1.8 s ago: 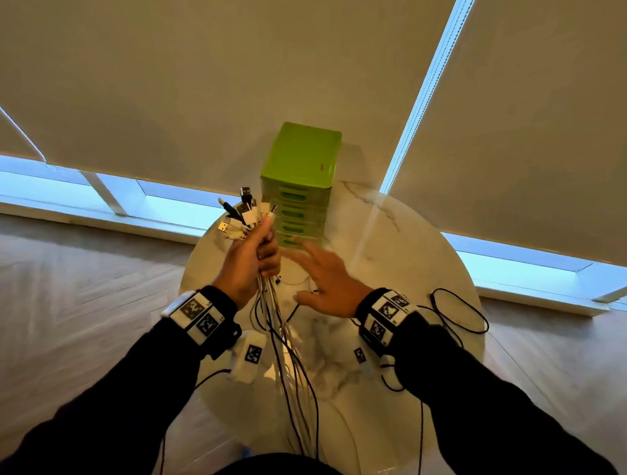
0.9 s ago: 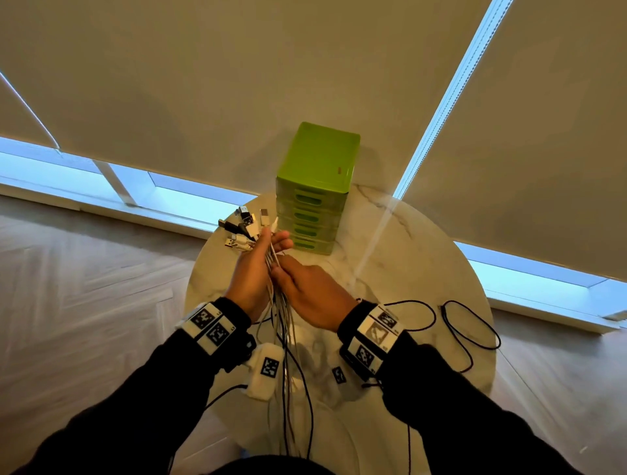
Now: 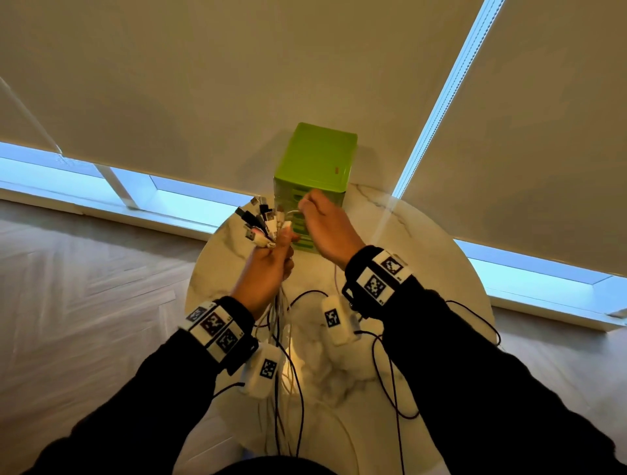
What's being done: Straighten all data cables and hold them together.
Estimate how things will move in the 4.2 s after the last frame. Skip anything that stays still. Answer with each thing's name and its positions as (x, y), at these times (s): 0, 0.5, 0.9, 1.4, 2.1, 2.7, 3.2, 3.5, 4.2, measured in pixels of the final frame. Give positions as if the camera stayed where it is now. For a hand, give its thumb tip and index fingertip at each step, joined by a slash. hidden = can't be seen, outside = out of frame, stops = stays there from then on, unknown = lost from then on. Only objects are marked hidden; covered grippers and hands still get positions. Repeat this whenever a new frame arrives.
bunch of white and black data cables: (277, 289) (271, 293) (245, 292) (266, 286) (429, 361) (582, 452) (583, 441) (582, 430) (568, 424)
left hand: (285, 226)/(304, 240) (241, 215)/(250, 233) (250, 211)/(257, 235) (258, 209)/(271, 214) (496, 322)/(490, 336) outside outside/(619, 403) outside/(624, 392) (610, 355)/(600, 379)
right hand: (303, 199)/(300, 215) (288, 291)/(296, 309) (332, 268)/(339, 290) (295, 254)/(304, 277) (482, 348)/(471, 341) outside (606, 461)/(585, 449) outside (563, 438)/(555, 410)

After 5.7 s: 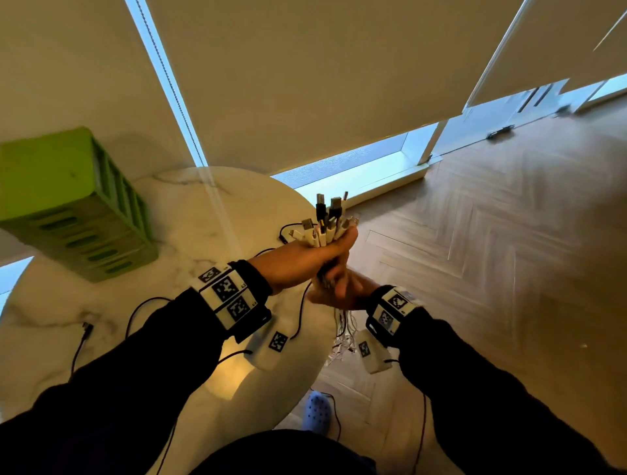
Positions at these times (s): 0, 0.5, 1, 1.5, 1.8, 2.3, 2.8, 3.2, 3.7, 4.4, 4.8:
bunch of white and black data cables: (330, 274) (337, 252) (389, 264) (432, 247) (461, 263) (391, 259) (313, 234) (218, 291) (25, 386) outside outside
black data cable with angled plug: (157, 299) (157, 299) (157, 299) (157, 299) (157, 299) (157, 299) (157, 299) (157, 299) (157, 299) (159, 292) (107, 295)
left hand: (355, 231)/(330, 277) (370, 218)/(366, 210) (405, 259)/(396, 187) (413, 250)/(402, 247) (437, 286)/(431, 255) (414, 209)/(407, 235) (281, 162)/(279, 176) (176, 175)/(170, 200) outside outside outside
right hand: (313, 295)/(316, 299) (326, 245)/(327, 255) (394, 226)/(394, 244) (470, 210)/(485, 232) (455, 213)/(472, 224) (362, 285)/(369, 294) (337, 268)/(351, 282) (234, 363)/(253, 368) (83, 417)/(125, 407) (61, 383)/(75, 376) outside/(3, 347)

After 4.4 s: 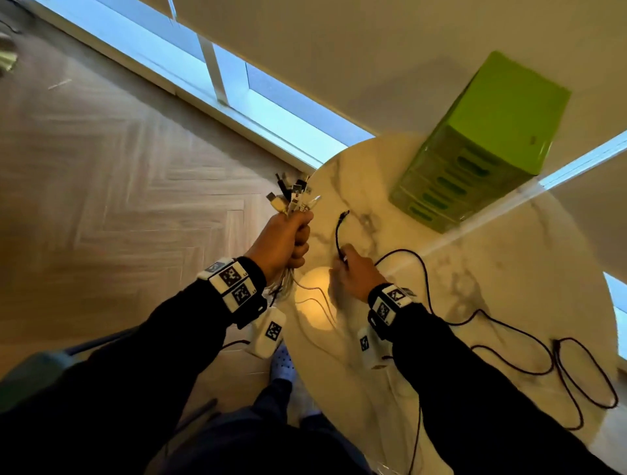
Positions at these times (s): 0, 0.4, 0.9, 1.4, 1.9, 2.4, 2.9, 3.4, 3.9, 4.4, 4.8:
bunch of white and black data cables: (285, 277) (330, 266) (402, 279) (371, 233) (420, 270) (406, 255) (443, 251) (433, 270) (398, 242) (430, 246) (424, 251)
black data cable with angled plug: (514, 333) (538, 339) (544, 348) (529, 365) (544, 350) (405, 280) (450, 322) (491, 296) (407, 276) (446, 203) (440, 212)
left hand: (309, 215)/(296, 226) (347, 199)/(337, 216) (435, 217)/(424, 248) (406, 116)/(398, 156) (457, 227)/(446, 255) (425, 169)/(429, 195) (486, 225)/(466, 256) (484, 238)/(473, 264) (418, 173)/(413, 183) (453, 235)/(462, 240) (472, 208)/(461, 241)
right hand: (333, 259)/(340, 263) (387, 227)/(380, 236) (425, 283)/(416, 283) (434, 336)/(442, 362) (489, 253)/(480, 272) (454, 314)/(449, 340) (513, 260)/(513, 275) (480, 267)/(467, 258) (448, 321)/(440, 339) (505, 236)/(507, 260) (457, 251)/(446, 230)

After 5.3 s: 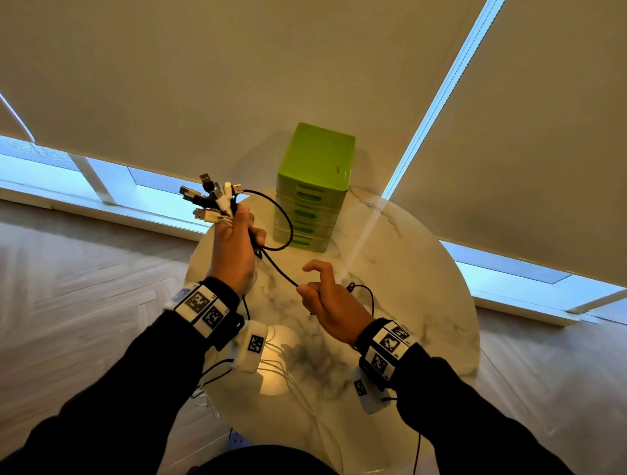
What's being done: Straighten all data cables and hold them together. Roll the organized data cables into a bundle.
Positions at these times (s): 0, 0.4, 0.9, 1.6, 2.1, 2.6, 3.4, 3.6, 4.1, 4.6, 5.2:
bunch of white and black data cables: (243, 255) (251, 248) (271, 260) (247, 246) (393, 291) (481, 378) (488, 374) (483, 373) (470, 355) (459, 355) (449, 345)
black data cable with angled plug: (279, 269) (297, 259) (290, 290) (308, 256) (443, 311) (525, 404) (516, 408) (500, 375) (557, 369) (499, 388) (481, 380)
left hand: (242, 206)/(247, 224) (267, 221)/(277, 229) (291, 223)/(298, 251) (261, 207)/(259, 221) (432, 260)/(419, 274) (541, 333)/(521, 346) (543, 320)/(537, 335) (536, 312)/(531, 328) (536, 305)/(530, 324) (521, 304)/(520, 319) (500, 277)/(495, 295)
right hand: (300, 285)/(300, 274) (320, 266)/(328, 284) (287, 251)/(285, 246) (358, 286)/(361, 302) (488, 353)/(485, 368) (504, 450)/(506, 436) (512, 430)/(509, 396) (494, 385)/(491, 368) (566, 392)/(552, 398) (496, 411)/(513, 376) (502, 424)/(494, 424)

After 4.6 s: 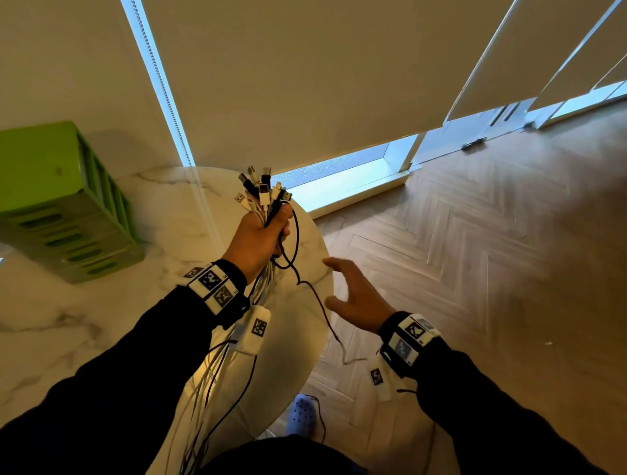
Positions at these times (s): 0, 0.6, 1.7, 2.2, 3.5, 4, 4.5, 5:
bunch of white and black data cables: (264, 280) (249, 279) (245, 278) (253, 287) outside outside outside outside
black data cable with angled plug: (306, 283) (302, 283) (319, 297) hidden hidden hidden hidden hidden
left hand: (285, 205)/(291, 218) (253, 194)/(260, 211) (240, 186)/(246, 214) (285, 228)/(286, 234) outside outside outside outside
right hand: (322, 299)/(325, 262) (344, 300)/(342, 303) (358, 334)/(351, 325) (253, 268)/(249, 259) outside outside outside outside

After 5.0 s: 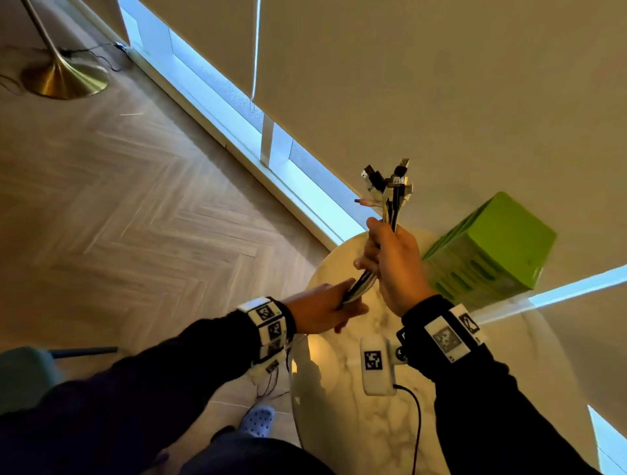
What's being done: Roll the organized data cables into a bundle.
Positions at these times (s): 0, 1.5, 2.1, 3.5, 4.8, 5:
bunch of white and black data cables: (361, 286) (503, 382) (492, 359) (511, 344) (499, 368) (500, 374)
left hand: (368, 311)/(360, 302) (509, 410)/(480, 347) (455, 327)/(461, 343) (461, 393)/(447, 403) (459, 362)/(474, 345) (459, 364)/(442, 345)
right hand: (369, 223)/(375, 245) (514, 346)/(478, 372) (496, 366)/(485, 374) (504, 326)/(501, 336) (480, 387)/(477, 383) (479, 385)/(480, 381)

